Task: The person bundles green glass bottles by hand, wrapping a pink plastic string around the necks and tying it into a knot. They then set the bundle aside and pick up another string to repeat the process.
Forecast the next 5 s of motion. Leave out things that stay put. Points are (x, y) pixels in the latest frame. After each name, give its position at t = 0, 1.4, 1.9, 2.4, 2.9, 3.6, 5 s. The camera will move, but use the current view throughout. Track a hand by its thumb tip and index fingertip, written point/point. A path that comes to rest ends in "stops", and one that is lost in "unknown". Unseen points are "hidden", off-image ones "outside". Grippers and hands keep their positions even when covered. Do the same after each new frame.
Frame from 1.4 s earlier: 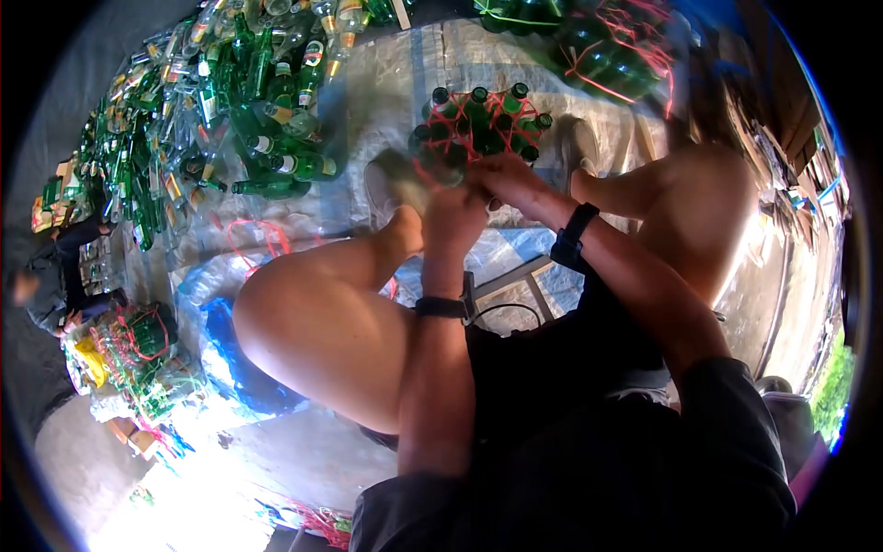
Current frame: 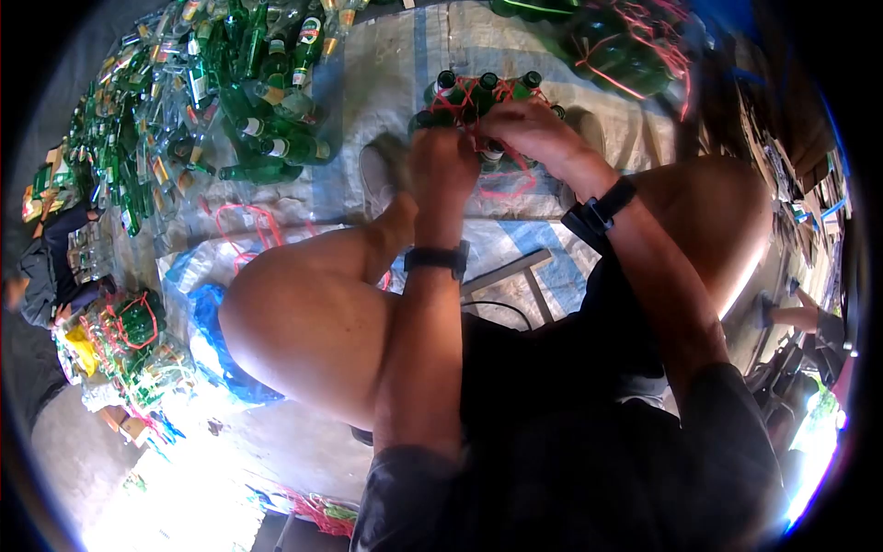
pink plastic string: (483, 149) (477, 150) (479, 146) (478, 145) (479, 145) (472, 135) (475, 108)
right hand: (481, 123)/(482, 134) (472, 120)/(483, 114) (468, 126)/(482, 112) (467, 126)/(472, 124) (473, 117)/(471, 99) (473, 137)/(483, 135) (466, 131)/(479, 132)

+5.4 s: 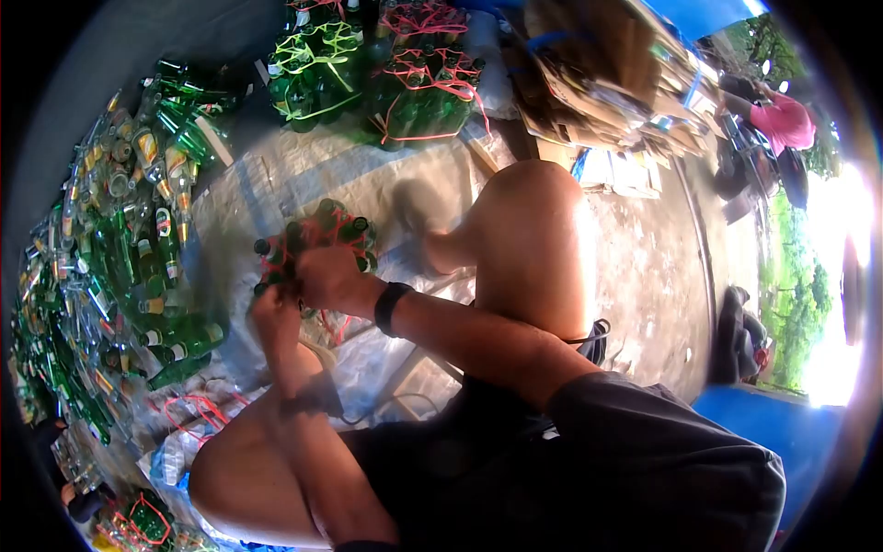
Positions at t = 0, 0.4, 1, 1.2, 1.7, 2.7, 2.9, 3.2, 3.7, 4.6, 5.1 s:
pink plastic string: (294, 262) (292, 258) (291, 264) (293, 261) (304, 272) (297, 267) (297, 265) (310, 279) (319, 289) stops
right hand: (310, 287)/(311, 275) (302, 285)/(311, 278) (294, 284)/(310, 278) (297, 278)/(311, 271) (298, 284)/(309, 275) (291, 283)/(310, 272) (310, 291)/(315, 284) (321, 313)/(316, 302) (330, 318)/(334, 317) (337, 322)/(345, 319) (341, 327)/(347, 325)

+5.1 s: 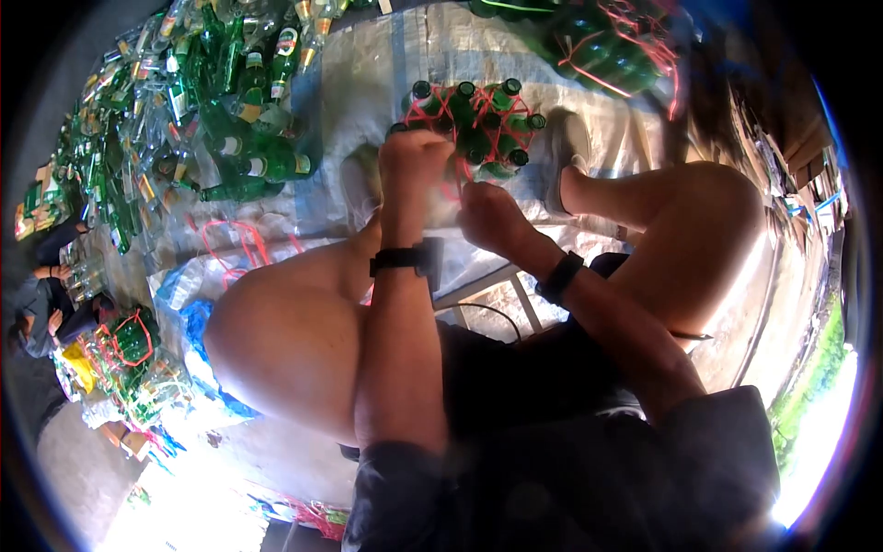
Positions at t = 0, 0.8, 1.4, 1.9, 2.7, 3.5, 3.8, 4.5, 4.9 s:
bundle of green glass bottles: (470, 124) (470, 124) (470, 124) (449, 137) (451, 133) (463, 129) (463, 127) (512, 66) (537, 38)
pink plastic string: (457, 168) (467, 172) (465, 167) (465, 167) (465, 167) (465, 173) (464, 169) (501, 72) (521, 23)
left hand: (448, 139)/(439, 135) (453, 113)/(449, 113) outside outside outside outside outside unknown
right hand: (463, 210)/(469, 211) (479, 211)/(487, 210) (512, 140)/(506, 144) (466, 143)/(440, 92) (445, 148)/(424, 95) (439, 140)/(428, 109) (447, 129)/(438, 104) (483, 49)/(467, 22) (509, 12)/outside

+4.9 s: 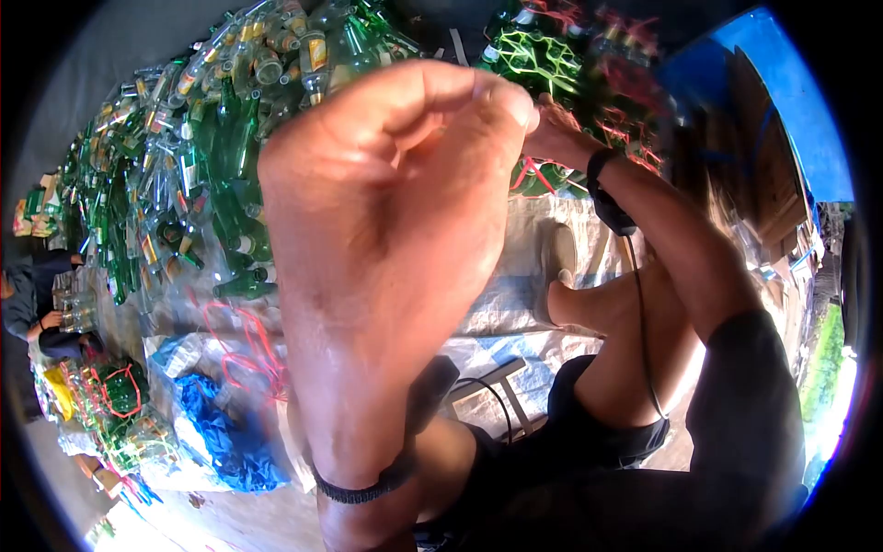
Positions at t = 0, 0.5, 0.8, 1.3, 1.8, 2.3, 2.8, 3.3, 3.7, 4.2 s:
bundle of green glass bottles: (538, 166) (527, 149) (523, 136) (525, 141) (538, 188) stops
pink plastic string: (530, 168) (527, 155) (523, 144) (520, 151) (532, 133) stops
left hand: (517, 95)/(516, 100) (497, 89)/(498, 102) (513, 97)/(512, 101) (517, 104)/(519, 110) (530, 137)/(527, 132) (516, 148)/(537, 153) (510, 172)/(543, 183) (536, 159)/(536, 177) (524, 154)/(527, 146) (150, 184)/(156, 167)
right hand: (516, 140)/(504, 110) (516, 127)/(506, 96) (516, 121)/(509, 92) (515, 128)/(509, 93) (505, 147)/(503, 132) (609, 373)/(592, 332) (651, 331)/(643, 298) (648, 343)/(637, 306) (629, 375)/(630, 333) (637, 358)/(640, 327)

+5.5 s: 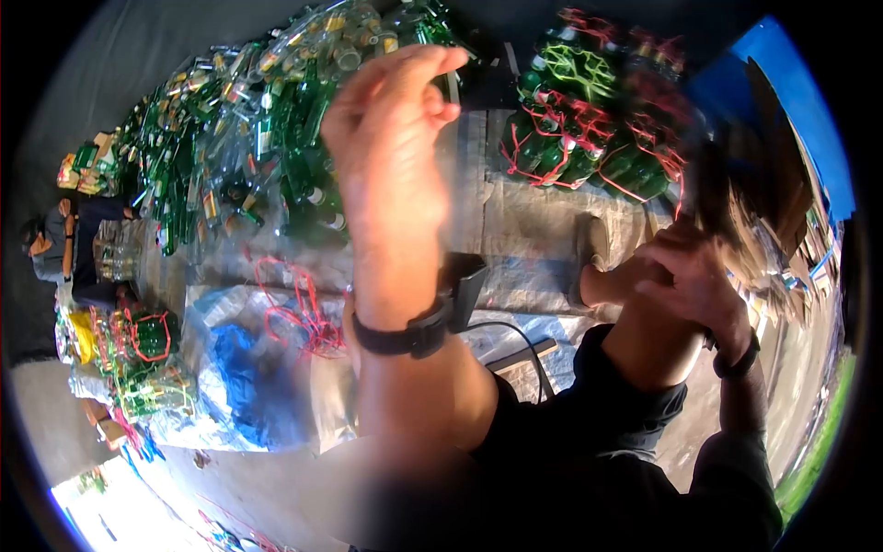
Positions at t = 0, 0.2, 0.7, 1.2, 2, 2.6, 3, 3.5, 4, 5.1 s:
left hand: (433, 48)/(435, 46) (397, 46)/(393, 45) (372, 53)/(372, 51) (371, 55)/(373, 53) (370, 57)/(371, 53) (370, 57)/(373, 55) (429, 53)/(432, 55) (598, 112)/(607, 128) (600, 119)/(604, 133) (613, 128)/(612, 138)

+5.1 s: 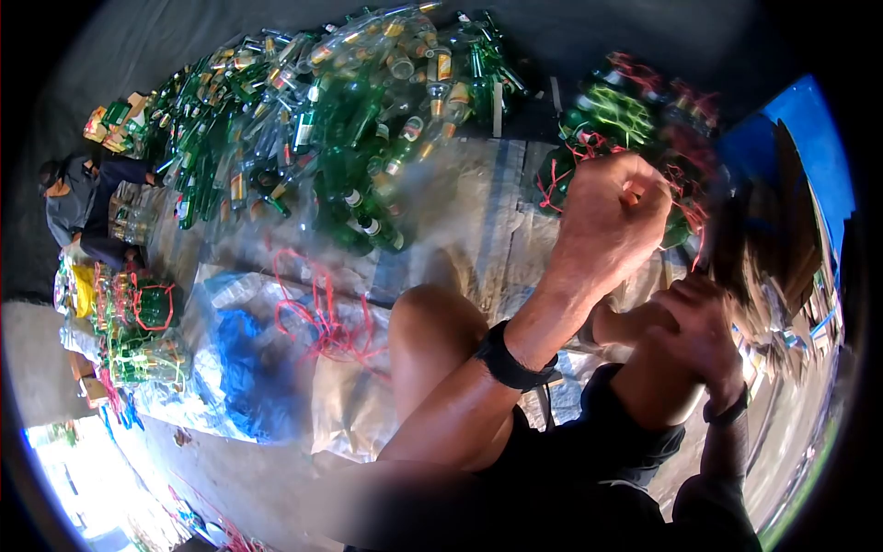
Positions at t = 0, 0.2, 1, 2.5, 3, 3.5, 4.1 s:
left hand: (667, 185)/(664, 193) (665, 187)/(663, 192) (657, 184)/(662, 193) (645, 318)/(648, 288) (522, 218)/(501, 192) unknown
right hand: (659, 328)/(662, 297) (659, 328)/(665, 298) (661, 328)/(670, 302) (595, 133)/(592, 123) (539, 107)/(538, 97) (688, 163)/(690, 157) (591, 226)/(606, 226)

